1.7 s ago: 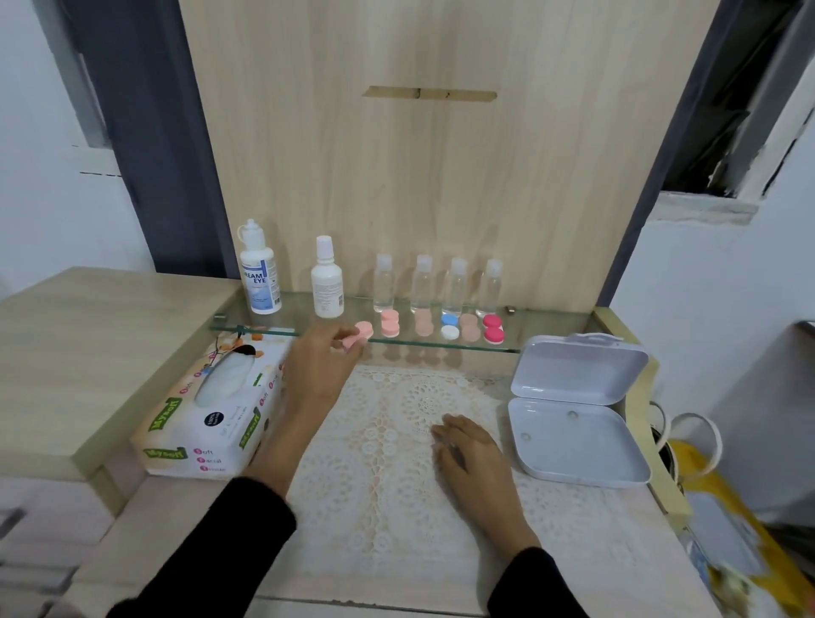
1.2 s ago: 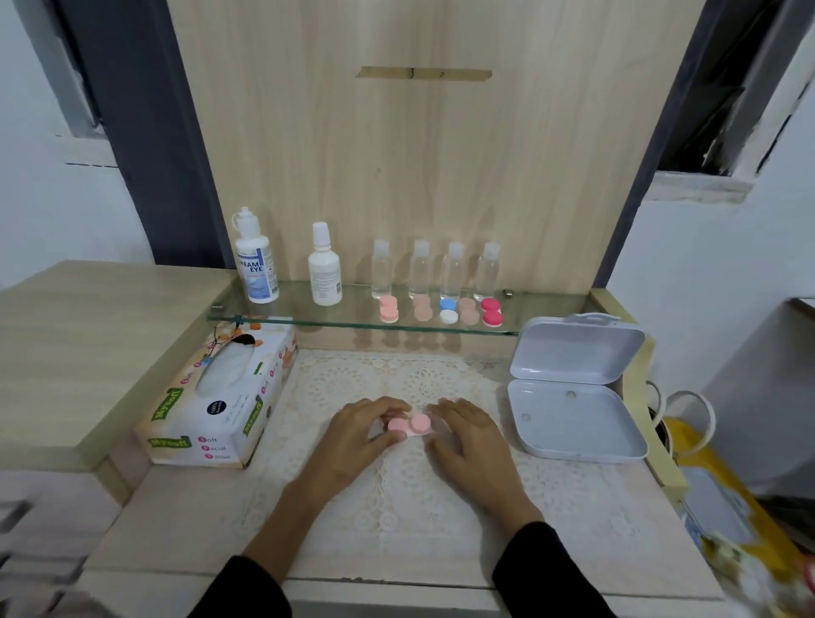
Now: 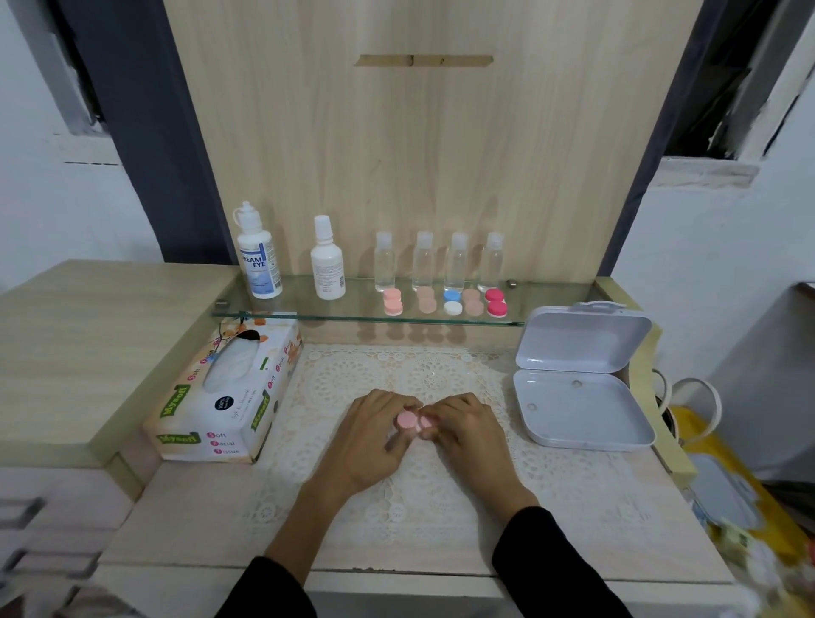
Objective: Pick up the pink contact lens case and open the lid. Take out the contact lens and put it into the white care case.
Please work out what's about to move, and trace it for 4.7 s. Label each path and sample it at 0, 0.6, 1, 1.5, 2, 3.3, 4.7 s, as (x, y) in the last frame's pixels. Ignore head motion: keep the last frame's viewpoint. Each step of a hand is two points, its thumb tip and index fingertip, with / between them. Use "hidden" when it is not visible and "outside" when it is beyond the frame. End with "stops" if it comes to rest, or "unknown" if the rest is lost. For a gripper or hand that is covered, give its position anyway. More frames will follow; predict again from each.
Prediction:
pink lens case cap: (406, 419) (406, 419) (402, 407) (403, 394) (405, 401) stops
pink lens case cap: (425, 422) (424, 422) (424, 422) (425, 423) (425, 423) (426, 423) (425, 401)
left hand: (418, 427)/(419, 406) (402, 430)/(413, 409) (409, 409)/(399, 402) (405, 396)/(403, 377) (418, 427)/(408, 410) (415, 426)/(407, 408) (406, 427)/(405, 407)

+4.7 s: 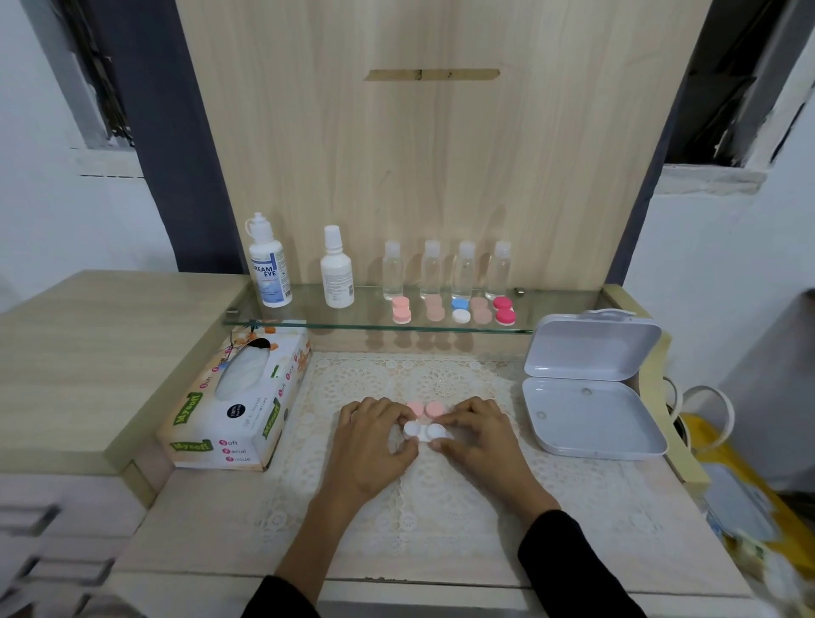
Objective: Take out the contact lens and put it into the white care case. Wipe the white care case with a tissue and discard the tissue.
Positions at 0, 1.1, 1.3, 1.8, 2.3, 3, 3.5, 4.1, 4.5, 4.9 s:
white contact lens case base: (424, 431) (552, 391) (570, 398) (574, 402) (557, 388) (431, 434) stops
white tissue: (243, 372) (243, 372) (243, 372) (243, 372) (243, 372) (243, 372) (243, 372) (252, 365) (256, 363) (258, 360)
left hand: (415, 435)/(413, 416) (404, 428)/(393, 388) (405, 428)/(394, 387) (405, 428)/(394, 387) (405, 428)/(395, 389) (403, 425)/(396, 390) (396, 420)/(399, 395) (244, 364)/(251, 355) (237, 363)/(238, 365) (248, 365)/(240, 363)
right hand: (427, 441)/(430, 418) (558, 400)/(566, 390) (579, 412)/(583, 395) (589, 419)/(589, 409) (562, 406)/(570, 389) (442, 437)/(440, 426) stops

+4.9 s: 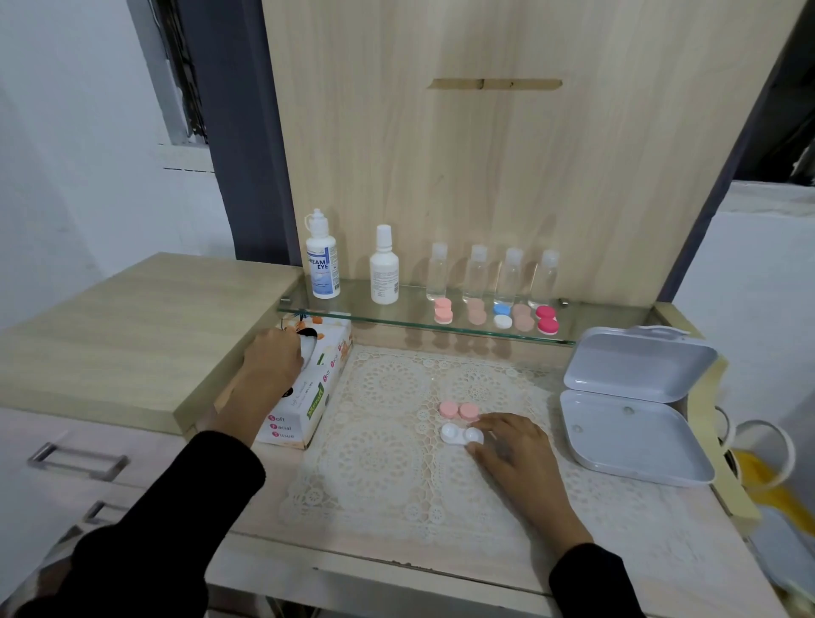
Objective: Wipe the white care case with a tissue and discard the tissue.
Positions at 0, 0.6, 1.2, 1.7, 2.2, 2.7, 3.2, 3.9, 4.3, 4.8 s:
white tissue: (306, 347) (301, 333) (403, 393) (457, 421) (459, 413) (466, 413) (460, 414) (448, 407) (452, 410) (441, 415)
left hand: (296, 350)/(289, 348) (280, 317)/(280, 323) (388, 382)/(405, 383) (453, 416)/(461, 405) (460, 435)/(466, 425) (460, 434)/(464, 421) (448, 437)/(462, 412) (444, 424)/(453, 416) (447, 443)/(457, 422) (444, 439)/(447, 428)

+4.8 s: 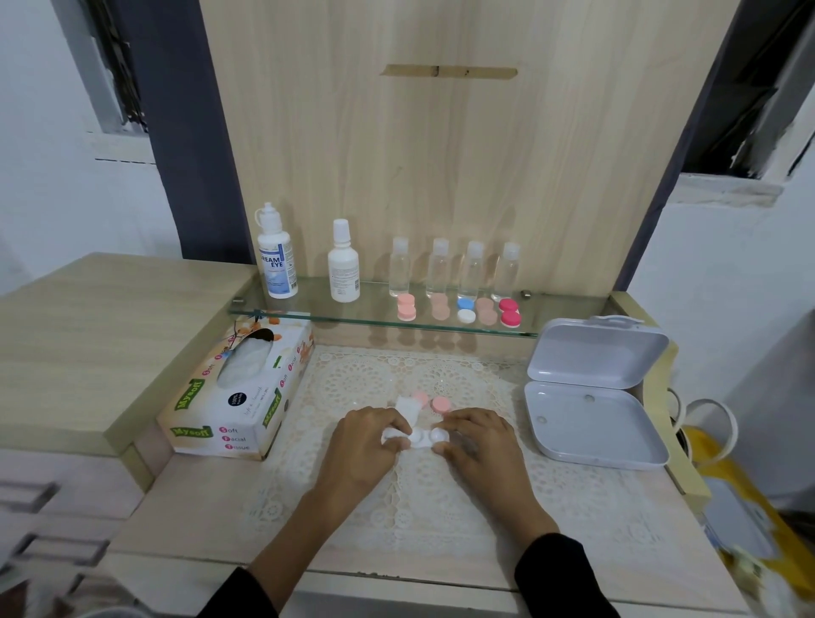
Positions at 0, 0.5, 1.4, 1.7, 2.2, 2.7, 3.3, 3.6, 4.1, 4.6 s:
white tissue: (406, 415) (436, 406) (438, 433) (441, 431) (435, 437) (437, 436) (441, 426) (446, 434) (441, 444) (430, 444)
left hand: (410, 439)/(413, 427) (419, 420)/(435, 411) (432, 438)/(430, 421) (431, 439)/(427, 418) (433, 439)/(429, 420) stops
right hand: (434, 441)/(433, 424) (434, 433)/(437, 414) (442, 438)/(437, 438) (437, 445)/(436, 439) (439, 440)/(437, 436) (439, 448)/(441, 440) (453, 427)/(438, 423) (458, 436)/(444, 430) (449, 448)/(453, 456) (433, 446)/(431, 444)

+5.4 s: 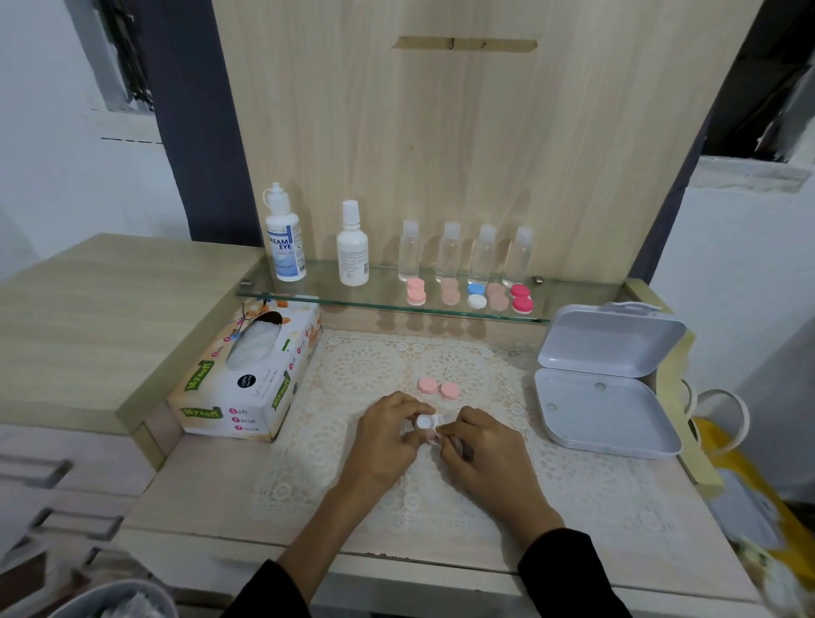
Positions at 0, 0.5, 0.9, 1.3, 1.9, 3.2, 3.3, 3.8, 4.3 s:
white tissue: (438, 431) (449, 427) (445, 426) hidden hidden (447, 429) (440, 432) (462, 421) (475, 412)
left hand: (434, 431)/(435, 408) (427, 402)/(427, 411) (427, 399)/(419, 420) (426, 398)/(422, 423) (424, 403)/(413, 428) (412, 401)/(408, 427) (413, 400)/(409, 425) (412, 397)/(413, 420) (434, 421)/(431, 418)
right hand: (444, 436)/(442, 441) (457, 421)/(451, 421) (445, 424)/(447, 426) (425, 426)/(423, 423) (434, 422)/(442, 430) (444, 424)/(449, 433) (434, 429)/(443, 439) (468, 413)/(464, 418) (473, 405)/(467, 405)

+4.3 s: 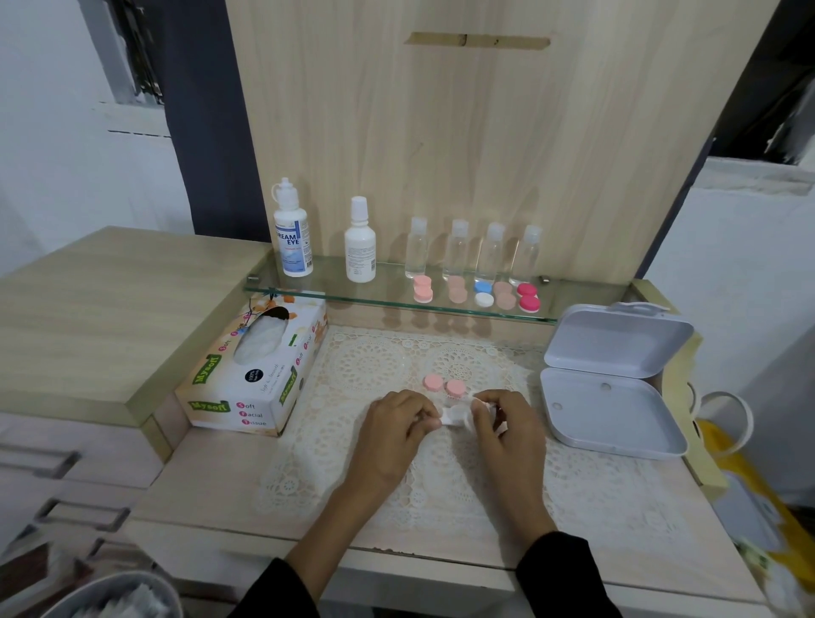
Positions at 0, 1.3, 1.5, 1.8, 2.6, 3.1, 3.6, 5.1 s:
white tissue: (481, 410) (459, 422) (454, 425) (458, 423) (452, 420) (484, 410) (488, 414) (4, 610)
left hand: (440, 418)/(437, 415) (437, 426)/(434, 392) (436, 426)/(432, 397) (436, 425)/(432, 403) (434, 416)/(437, 399) (432, 418)/(435, 402) (414, 408)/(425, 391) outside
right hand: (479, 403)/(474, 403) (469, 420)/(460, 419) (468, 432)/(463, 429) (473, 424)/(464, 422) (451, 429)/(459, 423) (479, 408)/(476, 410) (473, 403)/(468, 394) (8, 590)/(1, 581)

